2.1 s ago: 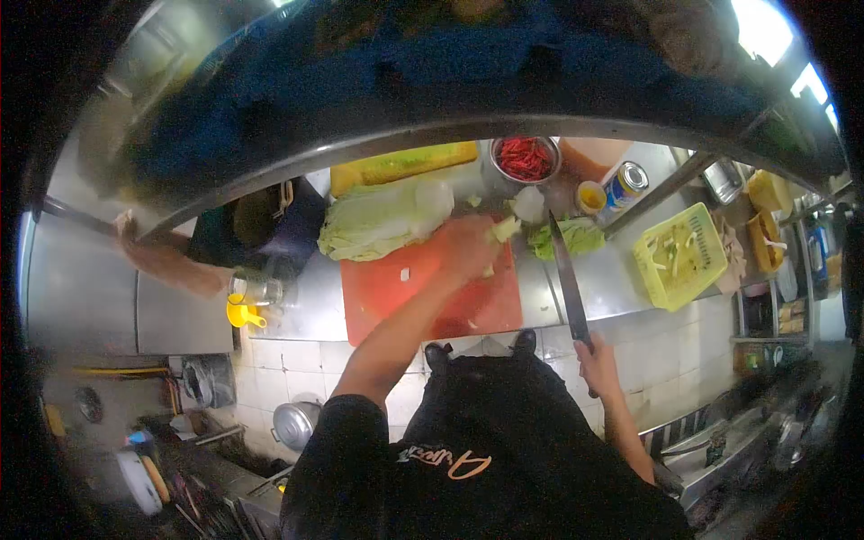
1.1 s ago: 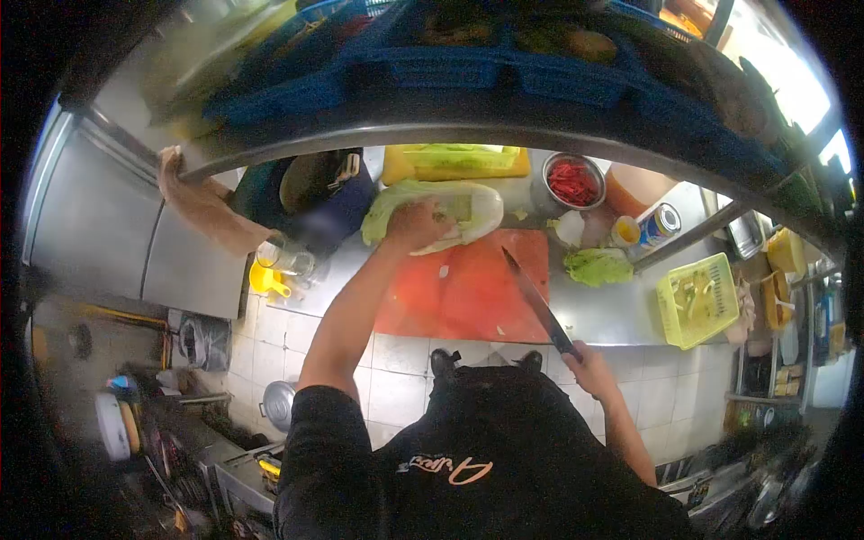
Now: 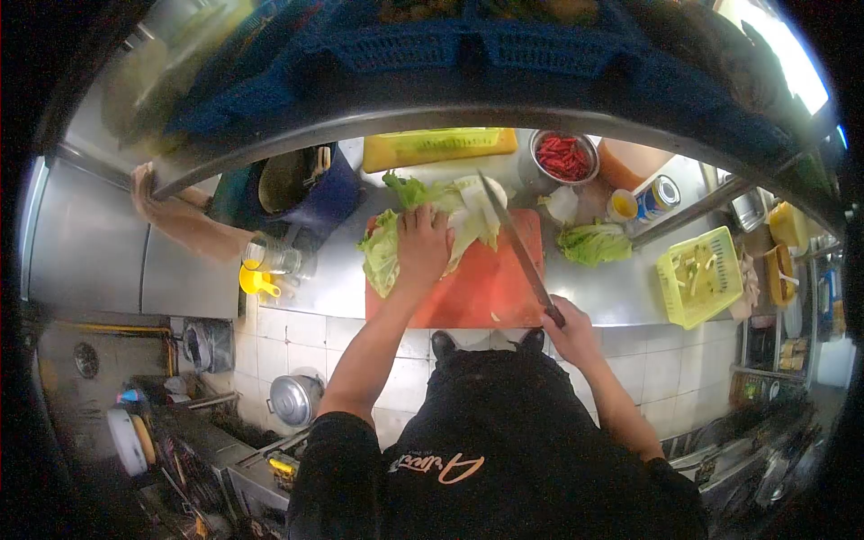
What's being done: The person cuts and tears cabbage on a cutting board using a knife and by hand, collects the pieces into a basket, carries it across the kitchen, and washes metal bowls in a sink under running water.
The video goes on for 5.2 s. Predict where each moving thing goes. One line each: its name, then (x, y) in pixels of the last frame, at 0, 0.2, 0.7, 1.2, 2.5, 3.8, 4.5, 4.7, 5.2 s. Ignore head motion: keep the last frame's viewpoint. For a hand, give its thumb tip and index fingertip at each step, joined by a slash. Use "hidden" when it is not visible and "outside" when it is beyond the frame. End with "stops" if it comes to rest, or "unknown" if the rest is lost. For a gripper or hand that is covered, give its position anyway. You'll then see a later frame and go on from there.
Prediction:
long kitchen knife: (524, 256) (510, 247) (482, 240) (545, 272) (501, 287) (554, 270) (570, 299) (567, 301) (551, 289)
napa cabbage head: (435, 227) (431, 226) (433, 223) (420, 189) stops
pale cabbage leaf: hidden hidden hidden (386, 248) (454, 274) (466, 249) hidden hidden hidden
left hand: (450, 232)/(441, 213) (439, 226)/(429, 207) (430, 216)/(419, 197) (422, 228)/(418, 206) (430, 310)/(426, 297) (491, 273)/(480, 240) (450, 117)/(437, 92) (435, 188)/(426, 148) (418, 204)/(413, 179)
right hand: (544, 317)/(548, 302) (534, 308)/(537, 292) (513, 295)/(517, 274) (555, 321)/(559, 314) (539, 334)/(546, 324) (564, 315)/(569, 315) (579, 350)/(583, 350) (576, 353)/(581, 353) (570, 344)/(576, 345)

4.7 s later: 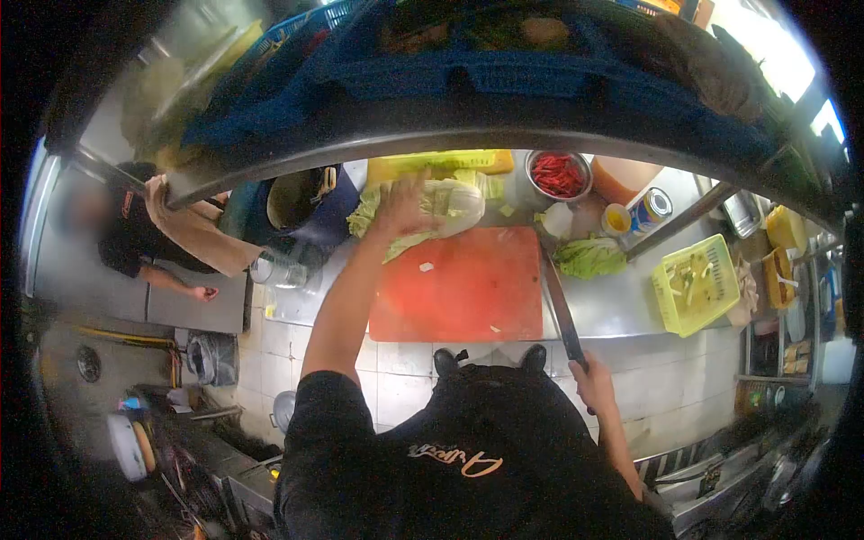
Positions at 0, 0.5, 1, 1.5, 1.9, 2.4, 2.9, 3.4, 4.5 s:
long kitchen knife: (563, 313) (547, 302) (552, 311) (555, 315) (546, 305) (545, 302) (480, 255) (480, 231) (520, 269)
napa cabbage head: (424, 207) (416, 211) (385, 205) (385, 205) (396, 208) (428, 239) (420, 241) (414, 241) (409, 221)
left hand: (435, 206)/(426, 169) (419, 222)/(414, 199) (493, 190)/(488, 182) (475, 153)/(463, 134) (405, 211)/(405, 179) (416, 222)/(413, 203) (402, 236)/(407, 230) (391, 252)/(400, 245) (426, 308)/(420, 279)
right hand: (573, 363)/(578, 364) (566, 354)/(573, 355) (568, 367)/(574, 363) (568, 369)/(575, 368) (561, 359)/(568, 362) (560, 356)/(564, 355) (514, 319)/(518, 301) (506, 292)/(509, 270) (538, 320)/(538, 308)

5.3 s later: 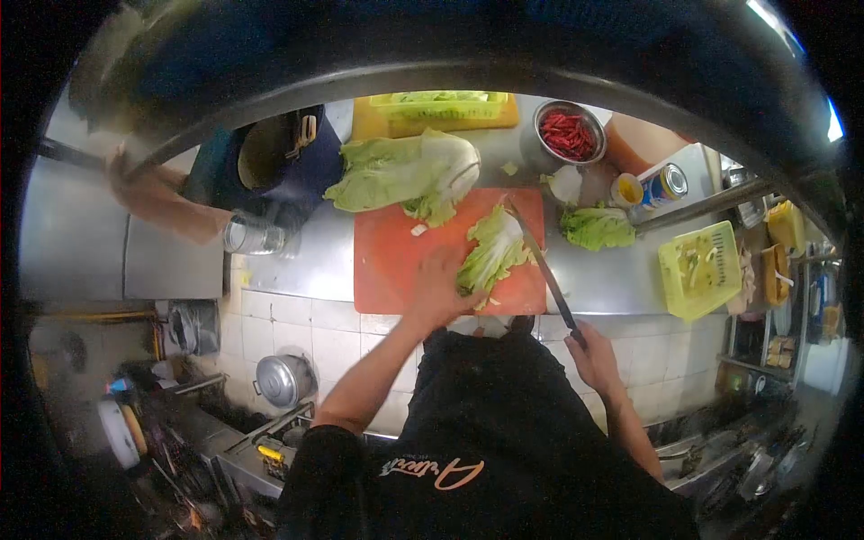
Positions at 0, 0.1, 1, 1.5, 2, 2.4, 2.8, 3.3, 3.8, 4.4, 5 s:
long kitchen knife: (548, 277) (546, 272) (526, 282) (496, 291) (489, 274) (419, 260) (467, 275) (483, 276) (485, 269) (573, 242) (546, 310)
cabbage leaf with white rib: (493, 248) (494, 247) (406, 273) (401, 271) (402, 259) (398, 273) (365, 251) (413, 288) (422, 286) (493, 244) hidden
left hand: (470, 281)/(454, 243) (471, 288)/(460, 259) (388, 262)/(399, 262) (372, 273)/(363, 254) (390, 281)/(378, 271) (399, 290)/(379, 275) (375, 282)/(367, 280) (423, 326)/(415, 313) (417, 328)/(414, 315) (493, 278)/(487, 248) (490, 102)/(475, 62)
right hand: (570, 340)/(573, 323) (571, 343)/(574, 325) (560, 341)/(565, 332) (540, 341)/(539, 326) (532, 333)/(532, 316) (480, 327)/(481, 305) (510, 318)/(515, 307) (523, 326)/(526, 313) (521, 318)/(519, 302) (583, 291)/(586, 283) (573, 357)/(575, 343)

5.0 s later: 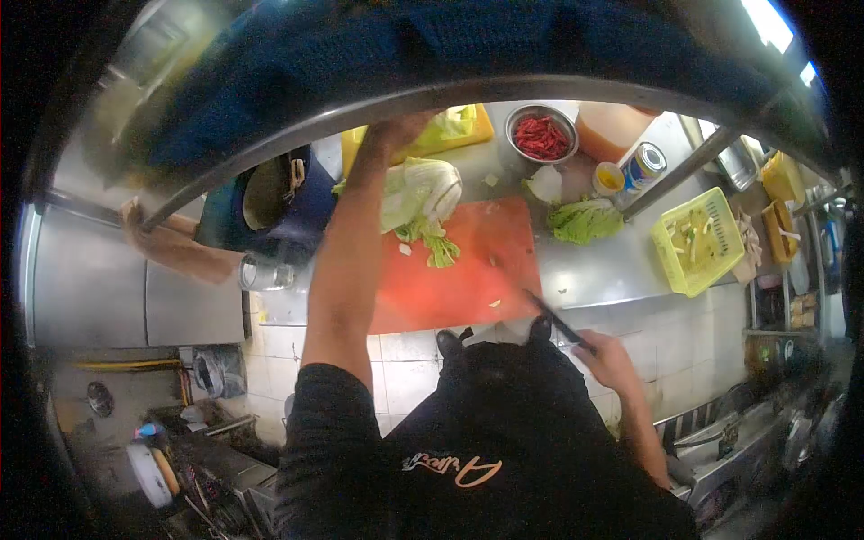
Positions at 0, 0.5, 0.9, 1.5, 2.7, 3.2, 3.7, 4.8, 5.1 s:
long kitchen knife: (543, 308) (578, 261) (519, 291) (548, 290) (600, 265) (592, 239) stops
napa cabbage head: (416, 193) (401, 203) (397, 210) (396, 226) stops
green cabbage leaf: (585, 221) (585, 221) (585, 221) (596, 218) (507, 238) (506, 276) (489, 285) (501, 276) (486, 271)
left hand: (450, 121)/(432, 87) (400, 245)/(385, 204) (398, 245)/(379, 215) (573, 227)/(567, 208) (508, 280)/(498, 248) (469, 247)/(476, 244) (461, 283)/(457, 266) (471, 259)/(466, 247) (454, 280)/(449, 262)
right hand: (574, 349)/(575, 336) (593, 310)/(595, 303) (560, 336)/(560, 325) (581, 342)/(583, 331) (617, 308)/(622, 288) (541, 270)/(541, 244) (519, 274)/(511, 260) (538, 252)/(525, 249) (573, 244)/(570, 219)

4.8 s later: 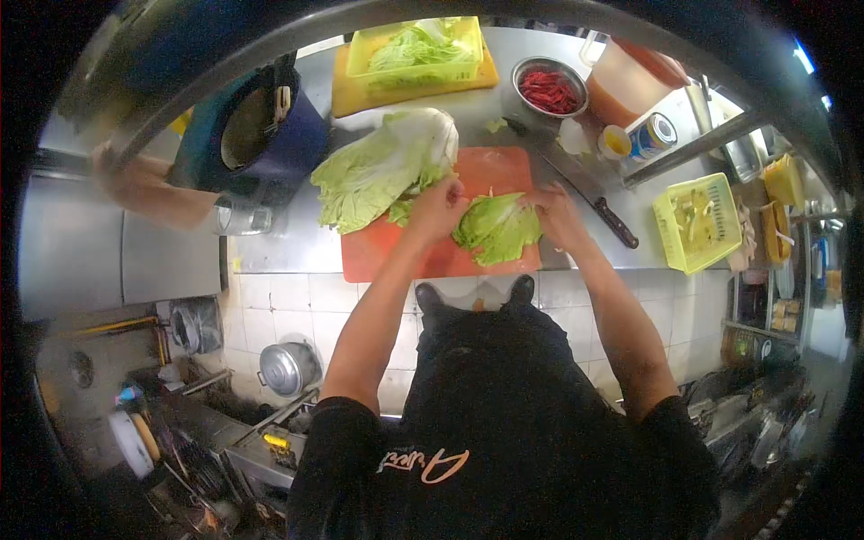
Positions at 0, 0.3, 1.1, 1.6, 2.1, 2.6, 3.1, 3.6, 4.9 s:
long kitchen knife: (590, 197) (590, 197) (522, 258) (489, 256) (515, 246) (495, 236) (517, 232) (517, 234) (513, 277)
green cabbage leaf: (497, 227) (480, 221) (460, 227) (461, 228) (451, 247) (440, 244) (391, 240) (437, 245) hidden
cabbage leaf strip: hidden hidden hidden hidden (476, 202) (509, 177) stops
left hand: (465, 207)/(461, 194) (445, 227)/(441, 208) (451, 279)/(441, 257) (459, 271)/(452, 250) (454, 276)/(454, 253) (444, 288)/(450, 273) (378, 236)/(377, 223) (419, 282)/(423, 267) (407, 175)/(386, 136)
right hand: (538, 206)/(524, 201) (575, 202)/(575, 176) (566, 306)/(568, 297) (543, 307)/(545, 298) (557, 292)/(561, 287) (548, 289)/(552, 284) (556, 277)/(563, 274) (559, 285)/(567, 284) (555, 308)/(556, 303)

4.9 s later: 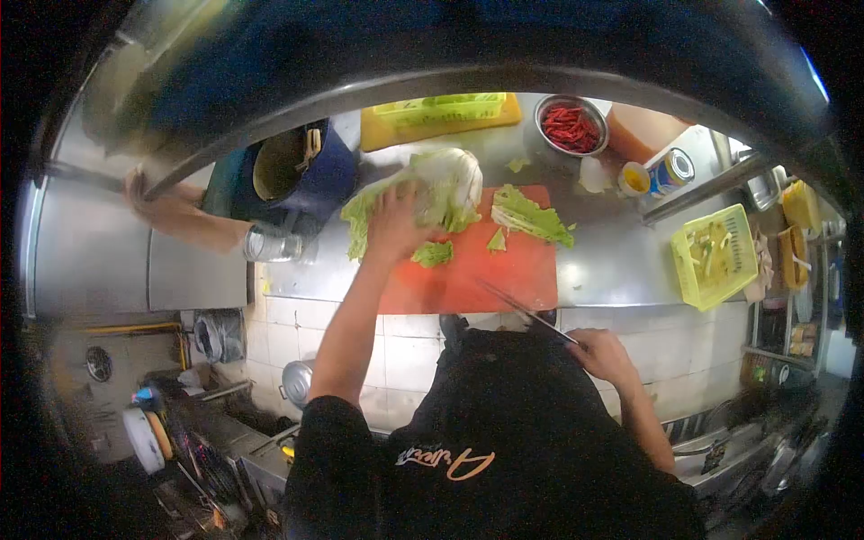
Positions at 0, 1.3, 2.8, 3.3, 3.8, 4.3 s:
long kitchen knife: (531, 316) (530, 277) (547, 264) (540, 208) (546, 223) (572, 255)
napa cabbage head: (416, 197) (410, 199) (408, 225) (405, 226) (394, 204) (402, 230)
left hand: (432, 216)/(412, 177) (398, 223)/(387, 192) (444, 202)/(446, 172) (433, 203)/(424, 198) (409, 183)/(402, 185) (483, 211)/(468, 204)
right hand: (569, 346)/(570, 341) (571, 327)/(573, 325) (565, 313)/(567, 307) (546, 280)/(547, 253) (559, 271)/(561, 266) (584, 302)/(584, 300)

